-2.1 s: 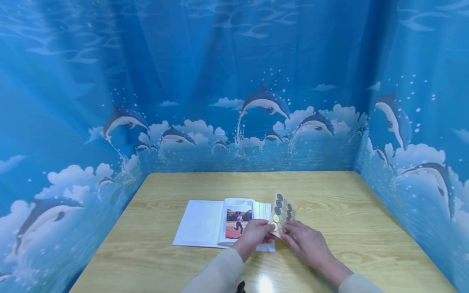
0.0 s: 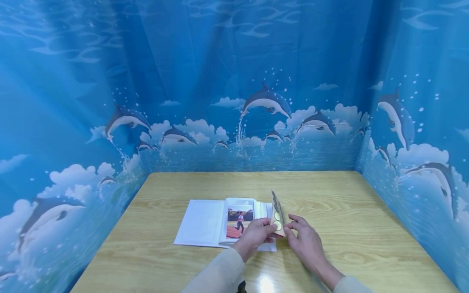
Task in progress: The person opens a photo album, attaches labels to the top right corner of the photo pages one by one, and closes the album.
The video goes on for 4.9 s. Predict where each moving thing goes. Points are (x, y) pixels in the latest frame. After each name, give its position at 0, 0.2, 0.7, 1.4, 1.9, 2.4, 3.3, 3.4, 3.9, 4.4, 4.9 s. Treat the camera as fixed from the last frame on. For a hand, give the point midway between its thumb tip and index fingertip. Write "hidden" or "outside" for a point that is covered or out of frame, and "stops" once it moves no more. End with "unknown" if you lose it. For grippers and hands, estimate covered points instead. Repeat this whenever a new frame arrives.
sheet of round gold stickers: (278, 216) (278, 214) (277, 215) (281, 219) (282, 224) (283, 223) (283, 230) (283, 231) (283, 232) stops

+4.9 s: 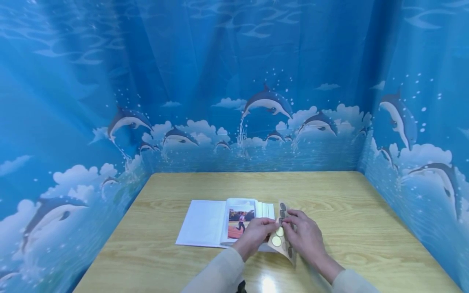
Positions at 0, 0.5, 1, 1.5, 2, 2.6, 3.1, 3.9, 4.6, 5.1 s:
sheet of round gold stickers: (282, 234) (283, 236) (285, 235) (287, 233) (290, 234) (296, 236) (291, 228) stops
round gold sticker label: hidden hidden hidden (287, 222) (295, 216) (295, 212) (292, 212) (282, 211) (261, 203) (254, 201)
left hand: (280, 226) (280, 226) (281, 228) (280, 227) (281, 229) (286, 231) (269, 222) (243, 222) (246, 227) (247, 228)
right hand: (282, 224) (280, 226) (284, 225) (287, 222) (295, 216) (297, 212) (294, 212) (283, 211) (263, 202) (254, 199)

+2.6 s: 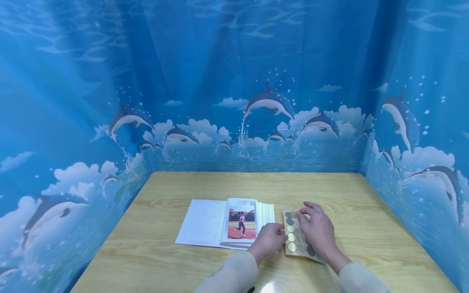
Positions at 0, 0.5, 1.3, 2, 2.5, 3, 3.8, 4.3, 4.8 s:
round gold sticker label: (296, 213) (292, 213) (282, 212) (262, 204) (254, 201) (251, 203) stops
left hand: (286, 232) (269, 223) (244, 222) (246, 228) (247, 228) unknown
right hand: (297, 213) (294, 212) (283, 211) (264, 203) (255, 200) (251, 203) (248, 209) (246, 211) (249, 209)

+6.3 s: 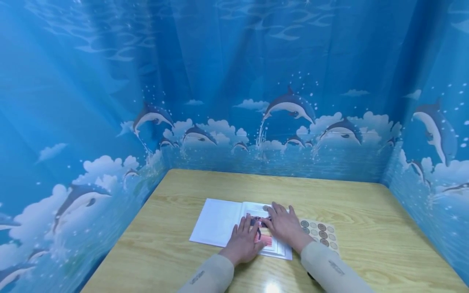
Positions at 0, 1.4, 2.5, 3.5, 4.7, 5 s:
album page with runner photo: (257, 225) (257, 225) (257, 225) (254, 222) (234, 218) (225, 216)
left hand: (261, 232) (262, 232) (263, 234) (262, 234) (228, 217) (217, 219)
right hand: (263, 213) (263, 213) (273, 221) stops

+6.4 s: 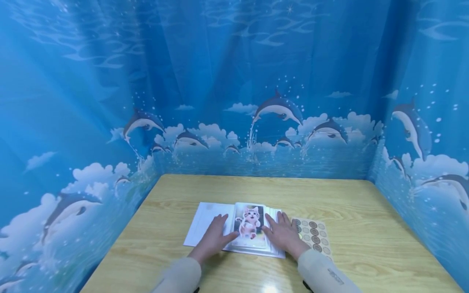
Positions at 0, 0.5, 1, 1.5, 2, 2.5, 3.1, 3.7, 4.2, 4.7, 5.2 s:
sheet of round gold stickers: (311, 237) (311, 237) (311, 237) (311, 237) (311, 237) (310, 239) (309, 229) (305, 224) (290, 226) (286, 235) (287, 236)
left hand: (231, 224) (247, 229) stops

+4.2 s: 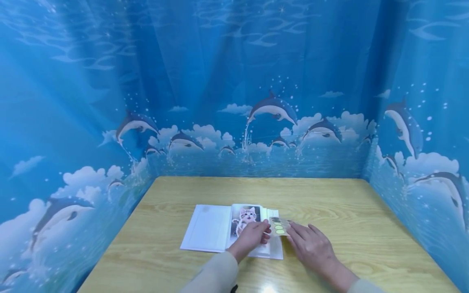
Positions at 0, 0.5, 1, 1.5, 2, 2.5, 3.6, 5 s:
sheet of round gold stickers: (284, 227) (281, 235) (282, 237) (283, 237) (283, 240) (284, 239) (303, 249) (303, 249)
round gold sticker label: hidden hidden hidden hidden hidden (279, 221) (287, 214) (256, 207)
left hand: (270, 225) (270, 225) (274, 224) (278, 227) (279, 227) (279, 227) (281, 232) (252, 235)
right hand: (288, 233) (279, 252) (278, 222) (277, 222) (279, 221) (282, 220) (290, 213) (256, 206)

